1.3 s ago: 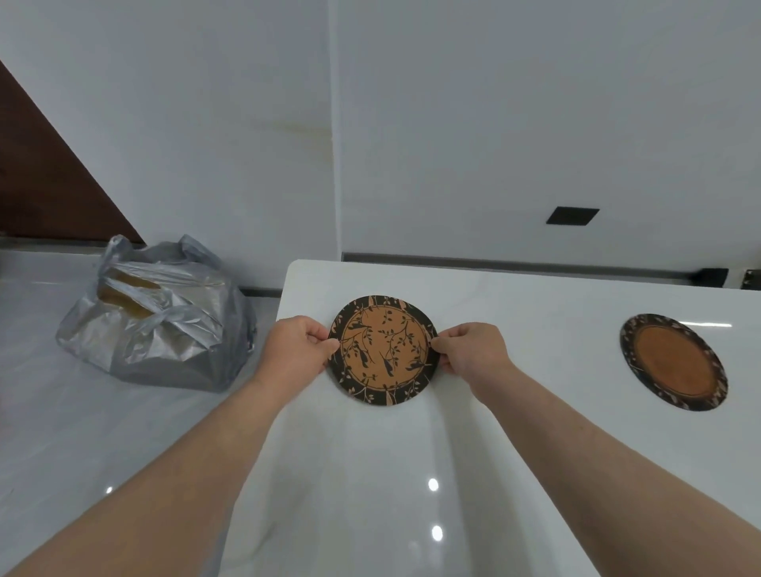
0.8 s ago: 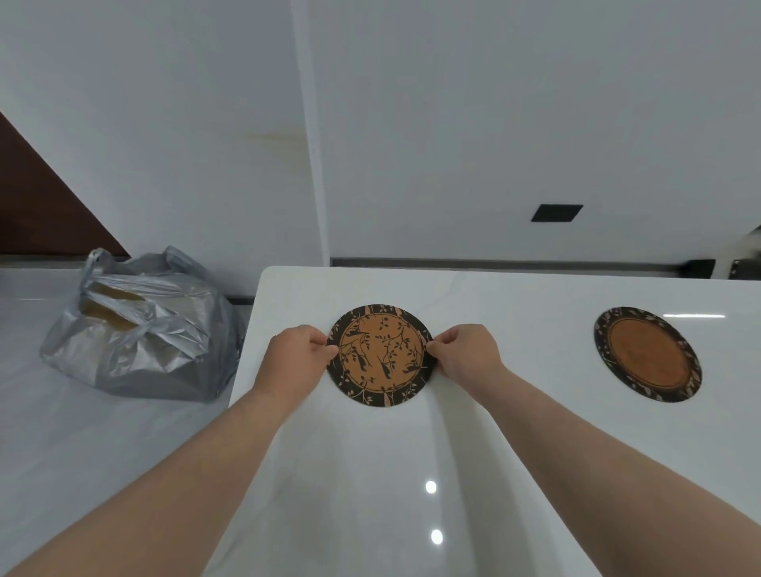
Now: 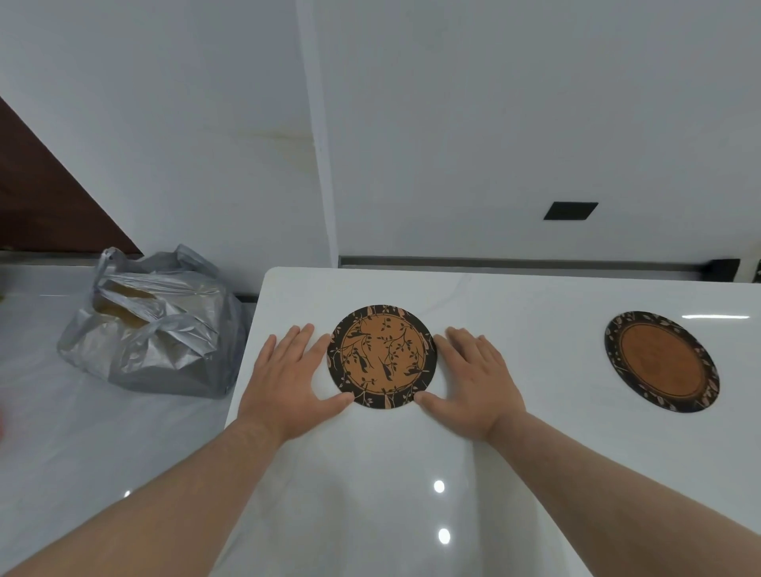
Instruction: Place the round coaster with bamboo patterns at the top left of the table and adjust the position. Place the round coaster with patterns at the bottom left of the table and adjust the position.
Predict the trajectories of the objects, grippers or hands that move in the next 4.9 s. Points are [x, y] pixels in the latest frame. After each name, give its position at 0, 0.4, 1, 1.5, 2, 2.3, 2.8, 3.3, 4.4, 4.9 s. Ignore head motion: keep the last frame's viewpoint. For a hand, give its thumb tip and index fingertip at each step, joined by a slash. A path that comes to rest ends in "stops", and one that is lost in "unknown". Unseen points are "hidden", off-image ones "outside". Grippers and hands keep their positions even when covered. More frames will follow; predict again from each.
left hand: [351, 388]/[327, 327] [351, 388]/[327, 327] [347, 383]/[327, 328] [351, 391]/[327, 334] [348, 380]/[325, 329] [354, 390]/[326, 329] [332, 400]/[323, 368] outside/[249, 546] outside outside
right hand: [416, 389]/[437, 330] [417, 386]/[435, 330] [421, 378]/[435, 330] [420, 384]/[434, 332] [421, 382]/[437, 329] [419, 383]/[435, 331] [436, 383]/[432, 354] [493, 549]/[474, 501] outside outside

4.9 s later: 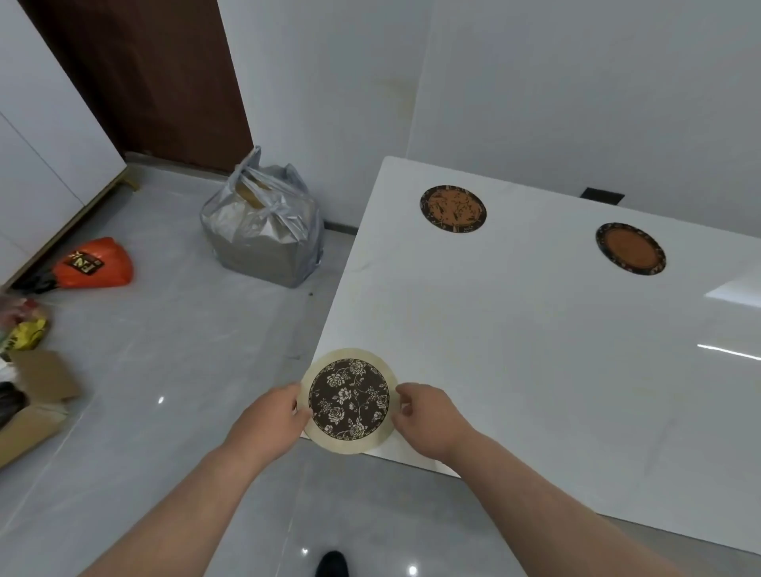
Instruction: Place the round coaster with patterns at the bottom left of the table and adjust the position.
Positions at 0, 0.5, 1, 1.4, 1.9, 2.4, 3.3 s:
round dark floral coaster with beige rim: [350, 400] [358, 410] [419, 381] [437, 382] stops
left hand: [307, 404]/[307, 401] [313, 400]/[317, 395] [381, 360]/[386, 358] [406, 369]/[395, 348] [417, 411]/[393, 352] [416, 404]/[393, 351] [413, 396]/[393, 348]
right hand: [397, 406]/[407, 418] [409, 412]/[407, 410] [471, 384]/[472, 382] [487, 384]/[489, 380] [466, 420]/[487, 378] [466, 417]/[486, 374] [469, 408]/[484, 373]

